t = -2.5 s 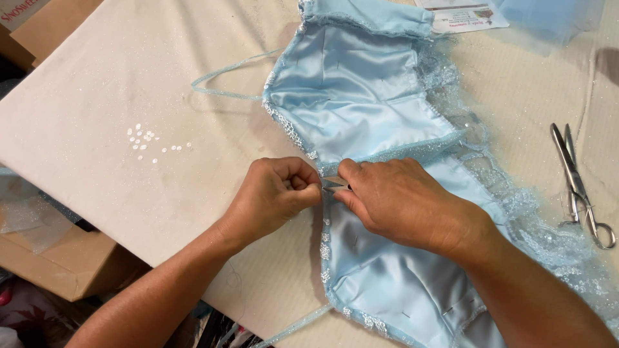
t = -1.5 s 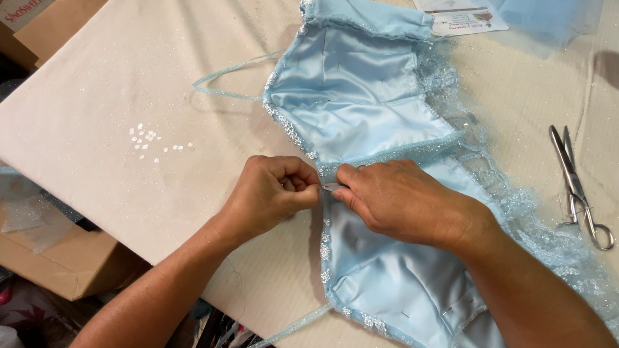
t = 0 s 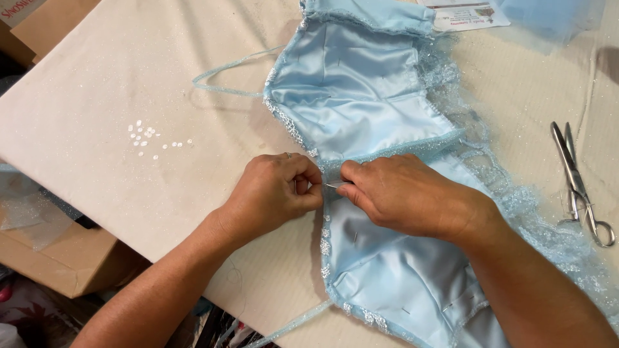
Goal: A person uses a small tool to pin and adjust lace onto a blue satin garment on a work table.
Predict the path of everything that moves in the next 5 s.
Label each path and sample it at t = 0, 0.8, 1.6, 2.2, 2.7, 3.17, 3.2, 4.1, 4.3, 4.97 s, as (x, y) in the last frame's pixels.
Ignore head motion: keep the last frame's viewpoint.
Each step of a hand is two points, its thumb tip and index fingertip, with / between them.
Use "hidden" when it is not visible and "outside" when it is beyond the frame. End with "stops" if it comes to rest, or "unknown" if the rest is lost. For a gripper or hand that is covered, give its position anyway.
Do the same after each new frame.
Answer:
right hand: (341, 192)/(371, 198) (339, 191)/(364, 196) (340, 192)/(369, 196) (342, 190)/(369, 195) (340, 189)/(362, 191) (339, 188)/(362, 191) (339, 188)/(362, 191) (336, 188)/(357, 189) (336, 189)/(357, 188) (337, 188)/(362, 191)

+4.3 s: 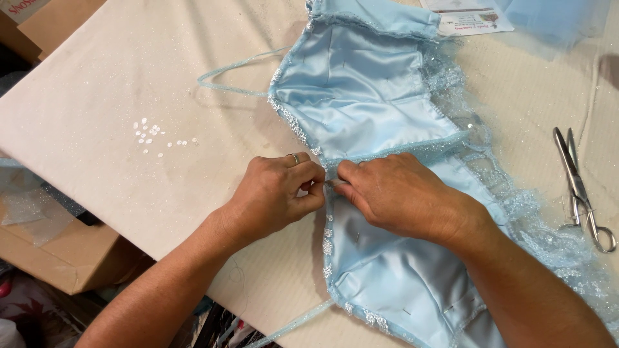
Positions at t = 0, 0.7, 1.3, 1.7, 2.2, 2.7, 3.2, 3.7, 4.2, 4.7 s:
small black thread snips: (338, 182) (338, 181) (338, 182) (337, 180) (335, 180) (336, 180) (336, 181) (349, 180) (376, 151) (384, 133)
left hand: (315, 182)/(314, 185) (311, 183)/(313, 184) (312, 181)/(311, 183) (312, 180)/(313, 182) (313, 181)/(312, 183) (312, 179)/(312, 182) (311, 179)/(312, 181) (304, 173)/(302, 174) (177, 149)/(173, 173) (243, 160)/(255, 148)
right hand: (340, 189)/(361, 190) (341, 188)/(366, 192) (340, 189)/(363, 192) (338, 189)/(360, 190) (338, 186)/(362, 196) (338, 187)/(360, 191) (336, 187)/(358, 188) (343, 187)/(357, 188) (360, 158)/(382, 171) (369, 138)/(382, 150)

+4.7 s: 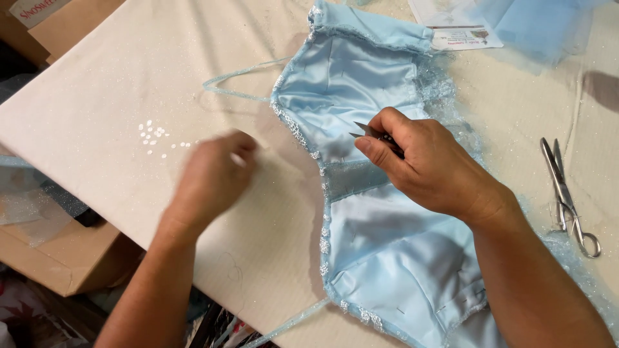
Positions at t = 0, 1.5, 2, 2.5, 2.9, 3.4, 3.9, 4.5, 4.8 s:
small black thread snips: (377, 138) (348, 119) (384, 113) (359, 146) (320, 146) (317, 146) (319, 146) (321, 144) (327, 135)
blue satin bodice with lace trim: (391, 174) (377, 166) (378, 161) (381, 159) (374, 158) (372, 157) (376, 158) stops
left hand: (243, 162)/(254, 151) (300, 144)/(285, 140) (300, 152)/(304, 150) (298, 151)/(298, 149) (291, 144)/(300, 148) (295, 139)/(299, 143) (298, 139)/(301, 144) (294, 122)/(301, 125) (172, 137)/(169, 147)
right hand: (364, 142)/(376, 154) (334, 140)/(334, 132) (371, 127)/(380, 126) (346, 156)/(355, 160) (325, 149)/(346, 172) (322, 149)/(344, 168) (324, 148)/(346, 167) (325, 148)/(345, 169) (334, 139)/(357, 160)

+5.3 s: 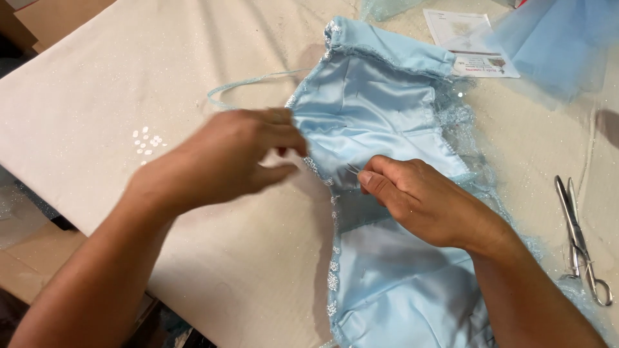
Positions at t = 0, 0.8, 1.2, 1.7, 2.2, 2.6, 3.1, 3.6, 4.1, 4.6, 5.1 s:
small black thread snips: (355, 171) (355, 166) (368, 172) (361, 183) (362, 187) (362, 190) (357, 182) (400, 193) (359, 193) stops
left hand: (293, 169)/(306, 161) (328, 185)/(322, 200) (332, 190)/(328, 202) (332, 192)/(326, 203) (330, 202)/(330, 200) (332, 199)/(333, 200) (333, 193)/(332, 195) (330, 190)/(328, 190) (339, 190)/(332, 200) stops
right hand: (363, 176)/(373, 201) (355, 176)/(358, 192) (347, 186)/(353, 182) (347, 195)/(346, 197) (348, 194)/(347, 203) (346, 198)/(355, 201) (349, 186)/(354, 190) (388, 159)/(372, 184) (361, 206)/(370, 214) (362, 203)/(372, 219) (368, 193)/(366, 224)

